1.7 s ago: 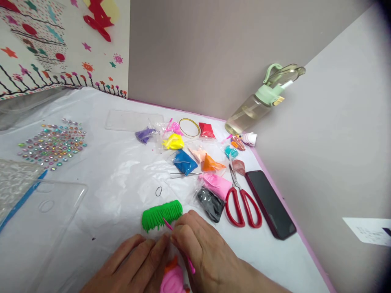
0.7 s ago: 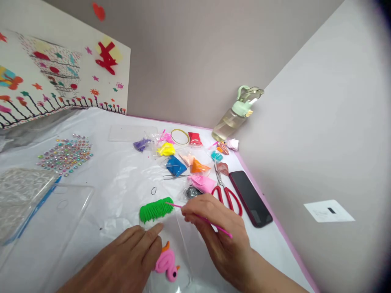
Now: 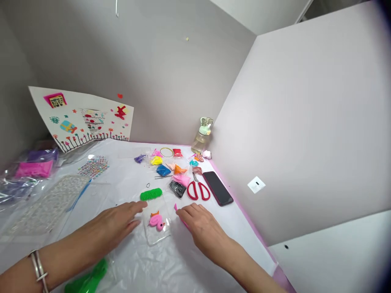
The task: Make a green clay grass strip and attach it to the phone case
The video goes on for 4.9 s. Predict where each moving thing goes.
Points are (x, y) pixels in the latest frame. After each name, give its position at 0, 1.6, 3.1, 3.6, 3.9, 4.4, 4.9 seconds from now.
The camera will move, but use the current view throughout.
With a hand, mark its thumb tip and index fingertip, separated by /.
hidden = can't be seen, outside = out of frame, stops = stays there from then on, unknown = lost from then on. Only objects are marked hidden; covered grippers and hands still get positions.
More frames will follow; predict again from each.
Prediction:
clear phone case with clay flamingo and green grass: (155, 217) (124, 235) (124, 238) stops
pink plastic sculpting tool: (181, 217) (169, 209) stops
right hand: (194, 220)/(177, 218) (142, 232)/(133, 225) (142, 234)/(132, 229) stops

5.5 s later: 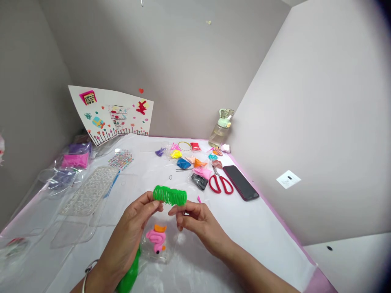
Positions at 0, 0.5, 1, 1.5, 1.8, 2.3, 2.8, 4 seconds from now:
clear phone case with clay flamingo and green grass: (162, 224) (162, 225) (163, 224) (162, 225) (163, 225) (163, 225) (164, 226) (172, 209)
left hand: (161, 200)/(165, 203) (161, 200)/(163, 204) (160, 199)/(165, 200) (160, 199)/(163, 202) (159, 199)/(165, 200) (158, 198)/(162, 199) (160, 197)/(163, 199) (149, 188)/(151, 189)
right hand: (179, 222)/(168, 216) (178, 223)/(167, 217) (180, 222)/(168, 216) (179, 223)/(168, 217) (180, 221)/(169, 216) (181, 222)/(169, 216) (180, 222)/(169, 217) (186, 210)/(178, 203)

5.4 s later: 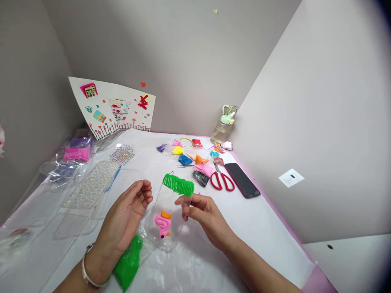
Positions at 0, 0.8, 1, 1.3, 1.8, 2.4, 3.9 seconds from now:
clear phone case with clay flamingo and green grass: (169, 211) (162, 216) (162, 217) (161, 218) (160, 218) (164, 212) (181, 197)
left hand: (146, 184)/(148, 183) (168, 198)/(171, 192) (167, 197)/(170, 193) (167, 198)/(170, 195) (166, 199)/(171, 193) (153, 195)/(158, 188) (129, 176)/(131, 175)
right hand: (184, 210)/(176, 205) (177, 216)/(167, 210) (176, 216)/(167, 211) (176, 217)/(167, 215) (175, 218)/(165, 214) (179, 214)/(170, 209) (193, 197)/(187, 192)

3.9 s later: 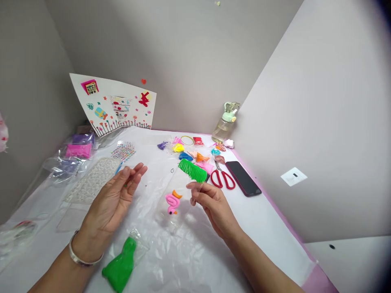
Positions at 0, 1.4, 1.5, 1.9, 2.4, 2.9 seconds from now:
clear phone case with clay flamingo and green grass: (181, 194) (174, 196) (175, 194) (170, 202) (174, 199) (185, 201)
left hand: (129, 172)/(131, 171) (159, 176)/(157, 171) (166, 174)/(165, 172) (170, 180)/(163, 191) (172, 185)/(166, 196) (144, 175)/(157, 171)
right hand: (193, 193)/(187, 189) (185, 200)/(180, 193) (186, 199)/(181, 193) (202, 186)/(185, 187) (190, 197)/(181, 189) (195, 189)/(187, 188)

